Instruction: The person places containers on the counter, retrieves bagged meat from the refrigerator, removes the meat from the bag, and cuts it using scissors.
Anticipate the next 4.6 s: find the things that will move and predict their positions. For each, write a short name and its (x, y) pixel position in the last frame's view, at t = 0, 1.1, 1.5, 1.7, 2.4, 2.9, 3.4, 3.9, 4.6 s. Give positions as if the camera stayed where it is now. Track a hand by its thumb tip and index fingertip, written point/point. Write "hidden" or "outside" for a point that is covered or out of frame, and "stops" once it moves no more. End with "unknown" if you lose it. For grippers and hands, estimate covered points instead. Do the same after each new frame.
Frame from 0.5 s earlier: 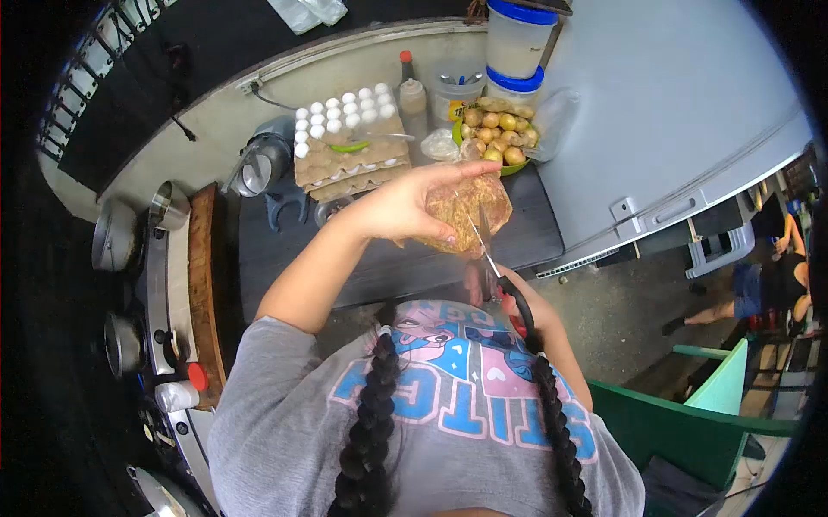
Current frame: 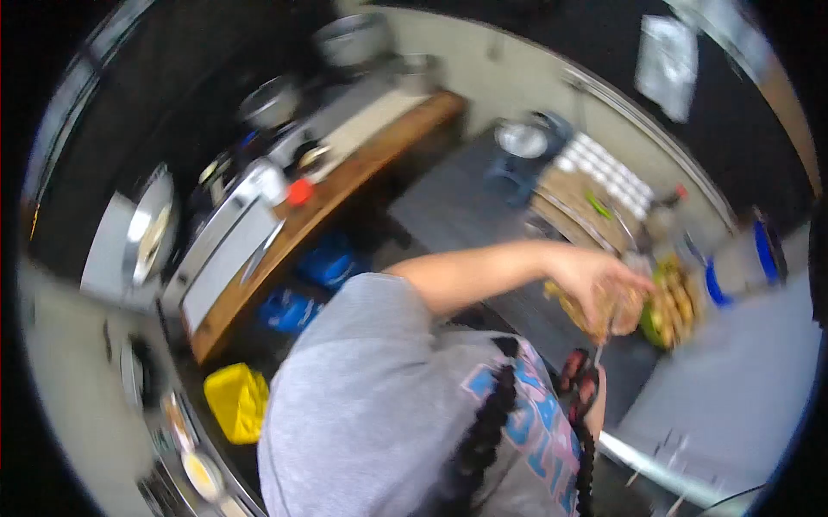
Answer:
plastic-wrapped marinated meat: (603, 308) (603, 231) (676, 276) (683, 308) (674, 324) (665, 324) (652, 305) (635, 287) (624, 271)
red and black scissors: (591, 366) (618, 361) (618, 367) (629, 376) (623, 387) (635, 377) (628, 355) (619, 335) (613, 313)
left hand: (587, 325)/(651, 287) (594, 231)/(627, 182) (660, 287)/(710, 240) (665, 322)/(718, 281) (653, 337)/(710, 292) (642, 337)/(703, 294) (629, 319)/(686, 277) (612, 300)/(667, 263) (604, 281)/(657, 249)
right hand: (596, 368)/(573, 368) (614, 383)/(585, 356) (595, 385)/(590, 362) (607, 393)/(602, 360) (599, 397)/(585, 387) (619, 399)/(596, 375) (611, 379)/(588, 359) (609, 349)/(579, 349) (595, 325)/(580, 331)

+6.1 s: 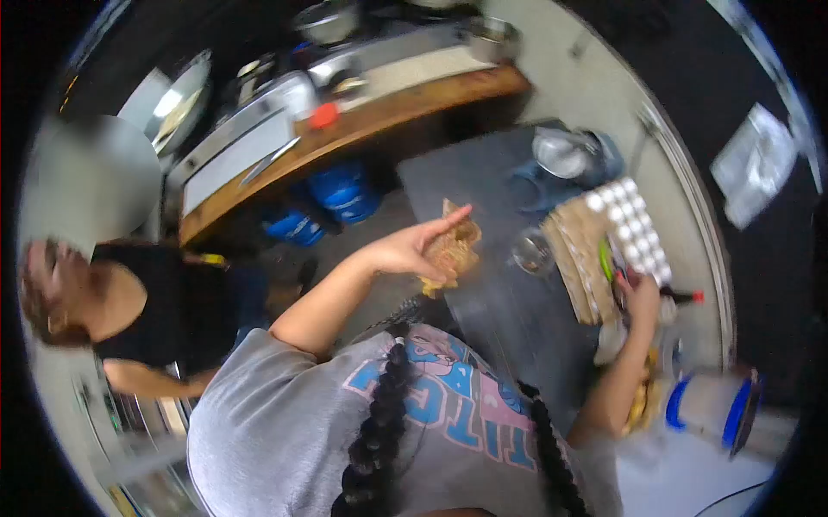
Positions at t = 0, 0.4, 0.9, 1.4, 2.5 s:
plastic-wrapped marinated meat: (450, 251) (438, 248) (429, 239) (390, 238) (270, 322)
red and black scissors: (621, 284) (658, 267) hidden hidden hidden
left hand: (444, 279)/(469, 208) (445, 259)/(421, 207) (436, 243)/(401, 214) (390, 239)/(361, 239) (267, 324)/(254, 331)
right hand: (622, 274)/(633, 265) (634, 358)/(623, 364) (610, 265)/(610, 276) (497, 122)/(498, 149) (232, 239)/(232, 250)

